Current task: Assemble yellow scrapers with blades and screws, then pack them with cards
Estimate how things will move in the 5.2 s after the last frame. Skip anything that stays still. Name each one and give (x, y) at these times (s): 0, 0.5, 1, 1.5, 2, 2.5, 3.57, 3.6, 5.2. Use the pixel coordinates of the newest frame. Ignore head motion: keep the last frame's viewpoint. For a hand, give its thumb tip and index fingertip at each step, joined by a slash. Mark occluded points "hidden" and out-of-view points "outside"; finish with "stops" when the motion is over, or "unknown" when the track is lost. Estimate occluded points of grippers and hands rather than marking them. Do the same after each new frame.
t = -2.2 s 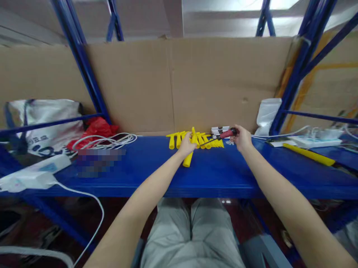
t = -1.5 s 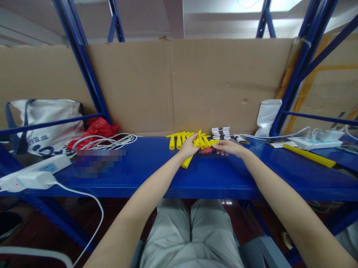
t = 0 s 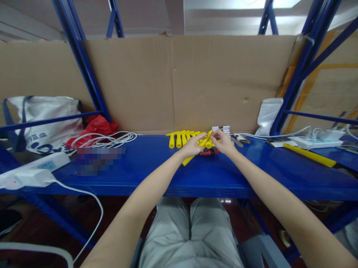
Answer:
yellow scraper handle: (195, 151) (192, 147) (191, 148) (191, 149) (192, 149) (213, 143) (224, 140) (224, 140) (200, 147)
yellow scraper clamp plate: (207, 138) (203, 131) (202, 131) (203, 132) (203, 131) (220, 128) (227, 133) (227, 132) (216, 140)
left hand: (201, 148)/(209, 135) (198, 144)/(200, 128) (198, 145)/(200, 129) (198, 145)/(201, 129) (200, 146)/(201, 130) (220, 139)/(221, 128) (231, 137)/(231, 132) (229, 135)/(230, 131) (203, 148)/(217, 143)
right hand: (210, 137)/(211, 138) (218, 134)/(217, 135) (236, 143)/(234, 145) (234, 143)/(232, 142) unknown

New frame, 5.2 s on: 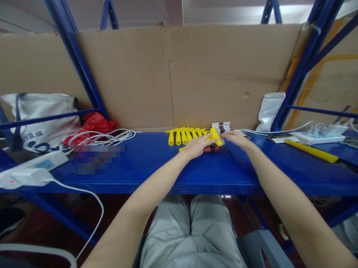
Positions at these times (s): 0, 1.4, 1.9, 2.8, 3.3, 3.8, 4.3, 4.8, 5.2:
yellow scraper handle: (200, 144) (193, 144) (193, 144) (198, 144) stops
yellow scraper clamp plate: (216, 136) (207, 134) (207, 134) (214, 135) (216, 138) (218, 138) (218, 138) (220, 136) (226, 125)
metal scraper blade: (220, 138) hidden (237, 138) (233, 132) hidden hidden hidden hidden hidden
left hand: (203, 145)/(217, 140) (197, 143)/(209, 135) (198, 143)/(210, 135) (203, 144)/(216, 138) (204, 144)/(216, 139) (203, 145)/(216, 137) (203, 145)/(214, 137) (203, 145)/(215, 137) (203, 145)/(216, 139)

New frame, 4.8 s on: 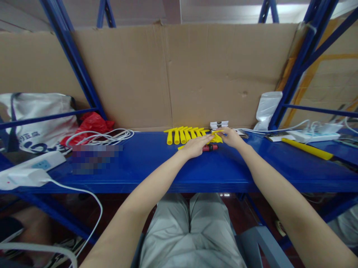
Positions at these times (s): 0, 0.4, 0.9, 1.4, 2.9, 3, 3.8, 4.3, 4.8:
yellow scraper handle: (198, 144) (198, 144) (198, 144) (198, 144) (200, 142) (200, 142) (163, 133) stops
yellow scraper clamp plate: (218, 135) (224, 124) (222, 136) (220, 139) (218, 130) (221, 128) (221, 136) (220, 137) (217, 138)
left hand: (201, 144)/(213, 136) (201, 144)/(214, 138) (202, 144)/(214, 139) (202, 144)/(214, 139) (204, 143)/(215, 134) (204, 144)/(215, 135) (166, 137)/(166, 131) (168, 137)/(168, 133) (166, 132)/(166, 132)
right hand: (218, 133)/(212, 134) (222, 130)/(220, 132) (224, 139)/(222, 141) (223, 140)/(220, 142) (219, 128)/(216, 126) (222, 126)/(220, 126) (220, 132)/(220, 130) (219, 133)/(218, 132) (217, 134)/(216, 133)

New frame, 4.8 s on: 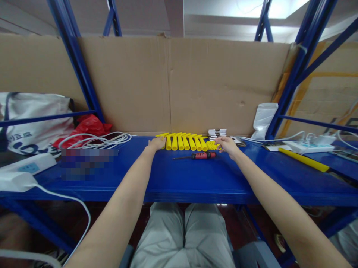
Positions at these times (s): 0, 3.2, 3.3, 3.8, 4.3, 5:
yellow scraper: (302, 159) (287, 154) (284, 149) (251, 113) (203, 134) (197, 139)
black and white packaging card: (276, 148) (269, 146) (266, 141) (252, 101) (198, 123) (191, 129)
left hand: (164, 138)/(164, 137) (170, 137)/(173, 134) (170, 137)/(174, 134) (172, 136)/(175, 133) (185, 136)/(183, 131) (180, 130)/(181, 137)
right hand: (216, 142)/(215, 140) (280, 150)/(282, 152) (278, 147)/(280, 148) (248, 120)/(257, 111) (204, 139)/(205, 128) (199, 142)/(199, 130)

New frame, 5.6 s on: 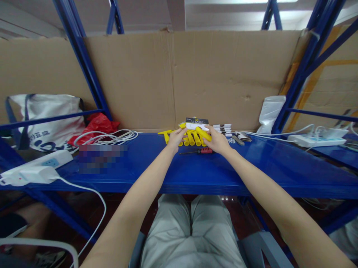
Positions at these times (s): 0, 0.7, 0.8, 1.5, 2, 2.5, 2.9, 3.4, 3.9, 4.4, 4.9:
yellow scraper: (202, 133) (203, 135) (203, 136) (201, 137) (197, 135) (196, 138) (195, 137) (190, 135) (189, 135) (175, 135) (174, 134)
black and white packaging card: (197, 124) (198, 130) (198, 130) (196, 130) (192, 127) (192, 127) (192, 128) (192, 132) (191, 132) (197, 141) (212, 139)
left hand: (187, 128)/(188, 128) (196, 133)/(197, 131) (196, 133)/(198, 132) (194, 134)/(195, 132) (188, 128)/(188, 128) (189, 126)/(189, 128) (185, 123)/(188, 127) (178, 123)/(184, 124) (174, 123)/(181, 123) (176, 127)/(177, 126) (175, 128)/(176, 126)
right hand: (204, 138)/(203, 126) (203, 138)/(202, 127) (203, 138)/(202, 127) (200, 139)/(198, 129) (203, 132)/(202, 130) (203, 133)/(204, 133) (201, 132)/(203, 134) (201, 131)/(203, 135) (200, 130)/(203, 134) (203, 129)/(207, 134) (217, 132)/(217, 130)

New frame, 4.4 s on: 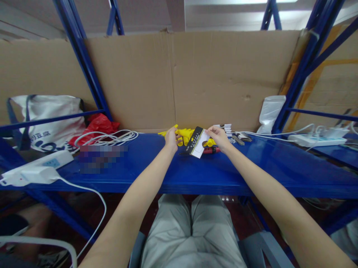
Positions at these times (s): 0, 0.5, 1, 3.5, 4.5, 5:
red and black screwdriver: (206, 151) (206, 151) (206, 151) (206, 151) (206, 149) (214, 131)
yellow scraper: (175, 135) (174, 135) (174, 135) hidden (181, 148) (181, 147)
black and white packaging card: (197, 141) (212, 139) (241, 130) (240, 135) (244, 137) hidden
right hand: (203, 129)/(208, 134) (217, 132)/(217, 130) (253, 132)/(251, 129) (235, 136)/(242, 135) (210, 153)/(208, 149) (215, 136)/(216, 131)

